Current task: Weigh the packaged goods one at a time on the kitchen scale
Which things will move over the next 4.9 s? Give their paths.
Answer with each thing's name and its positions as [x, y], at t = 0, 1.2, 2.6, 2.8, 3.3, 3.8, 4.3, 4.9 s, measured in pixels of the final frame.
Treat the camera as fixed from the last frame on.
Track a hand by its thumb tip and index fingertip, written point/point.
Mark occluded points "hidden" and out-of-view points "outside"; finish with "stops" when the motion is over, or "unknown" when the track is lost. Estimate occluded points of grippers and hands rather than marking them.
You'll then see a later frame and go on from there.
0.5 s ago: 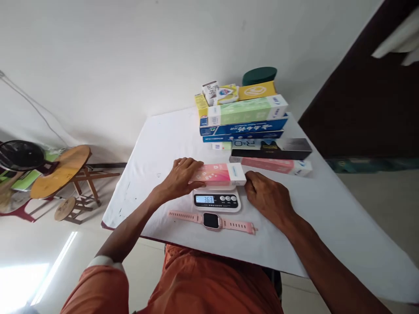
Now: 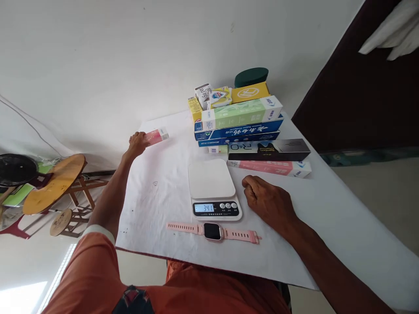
black toothpaste box: [267, 150] [271, 146] [190, 170] [152, 142] [152, 129] [150, 133] stops
pink toothpaste box: [268, 167] [268, 167] [268, 167] [268, 167] [268, 167] [268, 167] [274, 159] [277, 157]
left hand: [148, 144]/[147, 137] [253, 156]/[259, 144] [178, 177]/[180, 166] [144, 153]/[143, 144] [149, 135]/[149, 130] [194, 131]/[191, 125] [262, 166]/[269, 154] [259, 169]/[268, 149]

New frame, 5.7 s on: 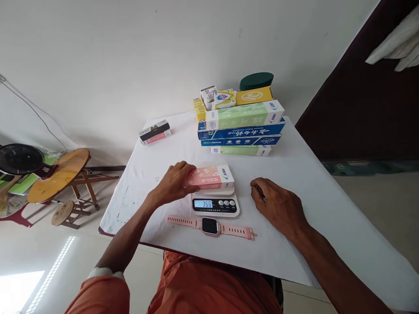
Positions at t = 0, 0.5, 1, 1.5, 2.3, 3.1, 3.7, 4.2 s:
pink toothpaste box: [207, 178] [151, 120] stops
light green toothpaste box: [244, 116] [244, 116] [244, 116] [242, 111] [215, 167] [213, 178] [157, 144] [157, 143]
left hand: [197, 187]/[196, 173] [149, 127]/[147, 121] [155, 128]/[147, 114] [223, 122]/[213, 108] [193, 175]/[189, 160] [199, 188]/[199, 167] [151, 152]/[149, 144] [156, 145]/[153, 139]

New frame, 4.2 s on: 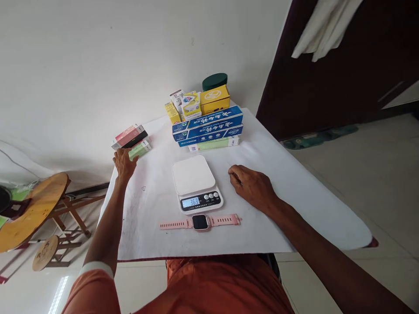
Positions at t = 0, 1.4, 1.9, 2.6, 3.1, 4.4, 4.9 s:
blue toothpaste box: [207, 120] [193, 178] [194, 177] [128, 145] stops
blue toothpaste box: [209, 135] [209, 135] [209, 135] [209, 135] [209, 135] [204, 152] [197, 175]
left hand: [137, 155]/[133, 149] [179, 190]/[172, 175] [182, 190]/[180, 173] [127, 153]/[123, 146] [135, 146]/[131, 138] [184, 165]/[179, 151] [183, 189]/[176, 162]

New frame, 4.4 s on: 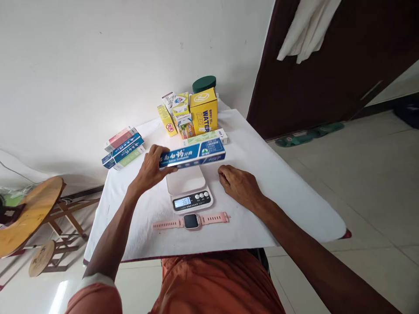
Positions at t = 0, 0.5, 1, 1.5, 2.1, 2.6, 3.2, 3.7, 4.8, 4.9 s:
blue toothpaste box: [192, 154] [187, 176] [139, 162] [121, 149] stops
light green toothpaste box: [205, 139] [205, 139] [205, 139] [205, 139] [205, 139] [205, 139] [189, 170] [182, 173] [126, 165] [126, 165]
left hand: [174, 167]/[170, 154] [175, 190]/[167, 164] [133, 172]/[127, 161] [112, 153]/[106, 145] [134, 144]/[126, 134] [198, 150]/[198, 137] [182, 180]/[179, 166] [176, 188]/[174, 170] [150, 152]/[143, 142] [167, 134]/[156, 123]

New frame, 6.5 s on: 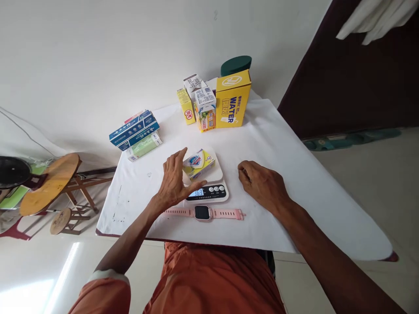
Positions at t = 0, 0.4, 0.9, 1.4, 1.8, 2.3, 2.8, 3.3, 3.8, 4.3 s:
yellow and white soap box: [198, 163] [200, 162] [139, 133] [143, 131] stops
white printed soap box: [205, 98] [205, 98] [205, 98] [205, 98] [205, 98] [204, 96] [203, 95] [198, 150] [202, 162] [149, 151]
left hand: [205, 182]/[189, 149] [200, 174]/[194, 160] [148, 138]/[134, 136] [154, 133]/[139, 132] [175, 114]/[156, 103] [216, 107]/[203, 91] [213, 112]/[207, 87] [193, 162]/[194, 140] [208, 171]/[198, 148] [157, 157]/[146, 149]
right hand: [243, 171]/[238, 173] [236, 173]/[238, 174] [234, 165]/[242, 167] [230, 150]/[229, 155] [231, 151]/[227, 154] [233, 151]/[228, 156] [232, 152]/[228, 156] stops

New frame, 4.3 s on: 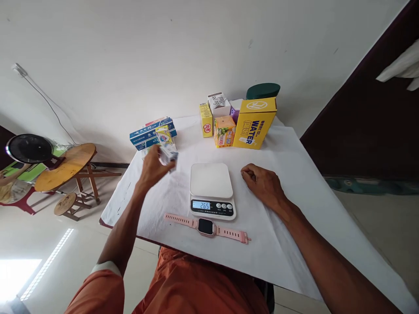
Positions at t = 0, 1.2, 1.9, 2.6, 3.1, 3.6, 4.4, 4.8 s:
white printed soap box: [166, 154] [157, 137] stops
yellow water flosser box: [255, 124] [255, 124] [268, 120] [219, 160] [216, 158] [165, 157] [145, 159] [145, 159]
left hand: [173, 162]/[164, 152] [232, 127]/[222, 106] [265, 130]/[269, 94] [212, 171]/[219, 134] [216, 174]/[219, 116] [167, 165]/[155, 134] [150, 152]/[129, 127] [243, 126]/[219, 118]

